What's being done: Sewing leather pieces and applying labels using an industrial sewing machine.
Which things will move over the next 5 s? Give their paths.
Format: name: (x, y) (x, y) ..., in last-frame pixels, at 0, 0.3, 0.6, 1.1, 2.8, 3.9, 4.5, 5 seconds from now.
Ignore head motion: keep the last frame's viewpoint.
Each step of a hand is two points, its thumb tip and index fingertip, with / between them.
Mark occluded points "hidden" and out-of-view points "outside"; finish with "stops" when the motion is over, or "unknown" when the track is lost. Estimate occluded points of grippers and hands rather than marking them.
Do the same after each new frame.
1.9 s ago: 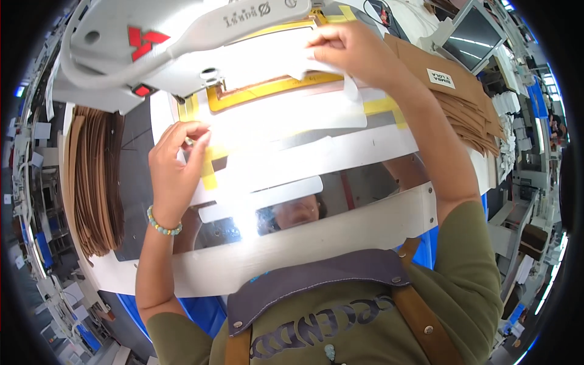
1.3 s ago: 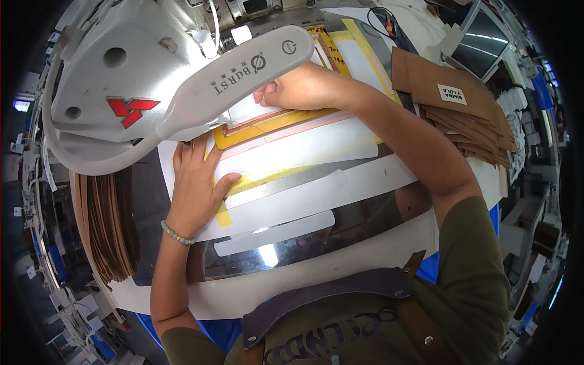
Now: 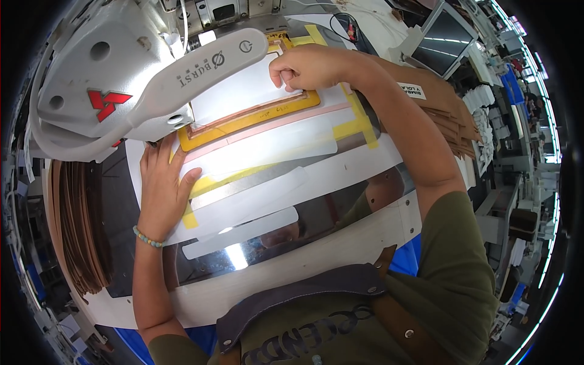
white backing strip: (248, 102) (246, 103) (243, 103) (204, 118) (232, 110) (232, 110) hidden hidden
large brown leather panel: hidden hidden hidden hidden (113, 191) (180, 136) (247, 92) (247, 92)
left hand: (198, 170)/(185, 141) (198, 169)/(184, 140) (198, 168)/(184, 139) (201, 167)/(189, 140) (145, 202)/(143, 190) (130, 205)/(130, 184) (166, 180)/(167, 153) (173, 183)/(167, 151)
right hand: (291, 85)/(285, 85) (291, 89)/(285, 86) (297, 87)/(297, 89) (215, 102)/(221, 108) (215, 182)/(209, 175) (283, 131)/(284, 131) (336, 121)/(337, 98) (338, 125)/(337, 96)

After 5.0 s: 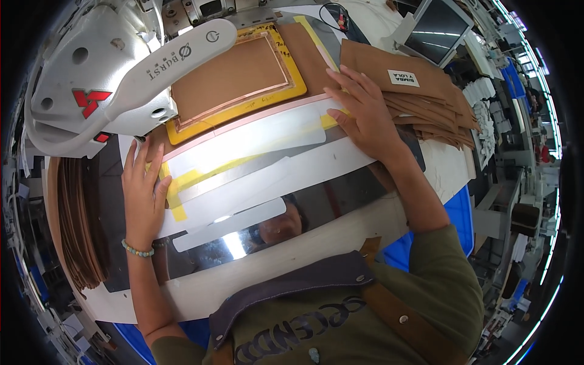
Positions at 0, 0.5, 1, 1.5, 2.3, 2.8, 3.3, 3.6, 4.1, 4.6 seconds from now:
large brown leather panel: (235, 84) (188, 108) (214, 94) (326, 66) stops
small brown leather piece with label: (401, 78) (401, 78) (401, 78) (401, 78) (281, 39) (219, 84) (222, 89) (234, 79) (236, 76) (236, 74)
left hand: (166, 176)/(160, 146) (167, 179)/(157, 151) (165, 181)/(156, 156) (153, 179)/(149, 153) (138, 155)/(137, 134) (167, 127)/(169, 115) (174, 123)/(183, 99) (150, 125)/(151, 109) (158, 115)/(161, 90) (173, 105)/(178, 84)

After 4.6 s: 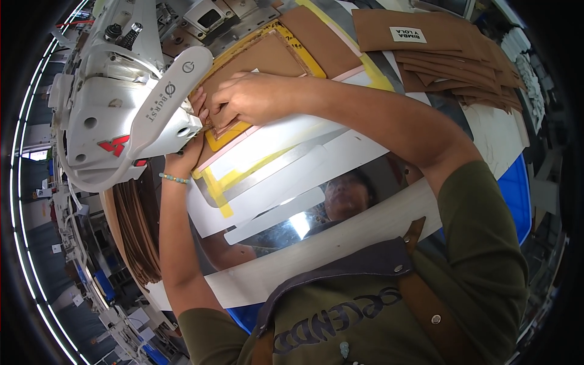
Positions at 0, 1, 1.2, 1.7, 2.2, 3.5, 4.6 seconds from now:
small brown leather piece with label: (257, 71) (255, 70) (259, 70) (263, 102) (275, 130) (271, 129) (268, 132)
left hand: (207, 113)/(206, 93) (200, 117)/(198, 97) (198, 118)/(196, 103) (190, 140)/(189, 130) (269, 248)/(261, 241) (297, 271)/(304, 254) (249, 160)/(232, 136)
right hand: (235, 119)/(220, 134) (238, 117)/(225, 126) (235, 122)/(227, 131) (241, 114)/(227, 119) (247, 132)/(233, 137) (350, 251)/(344, 250) (244, 135)/(228, 124)

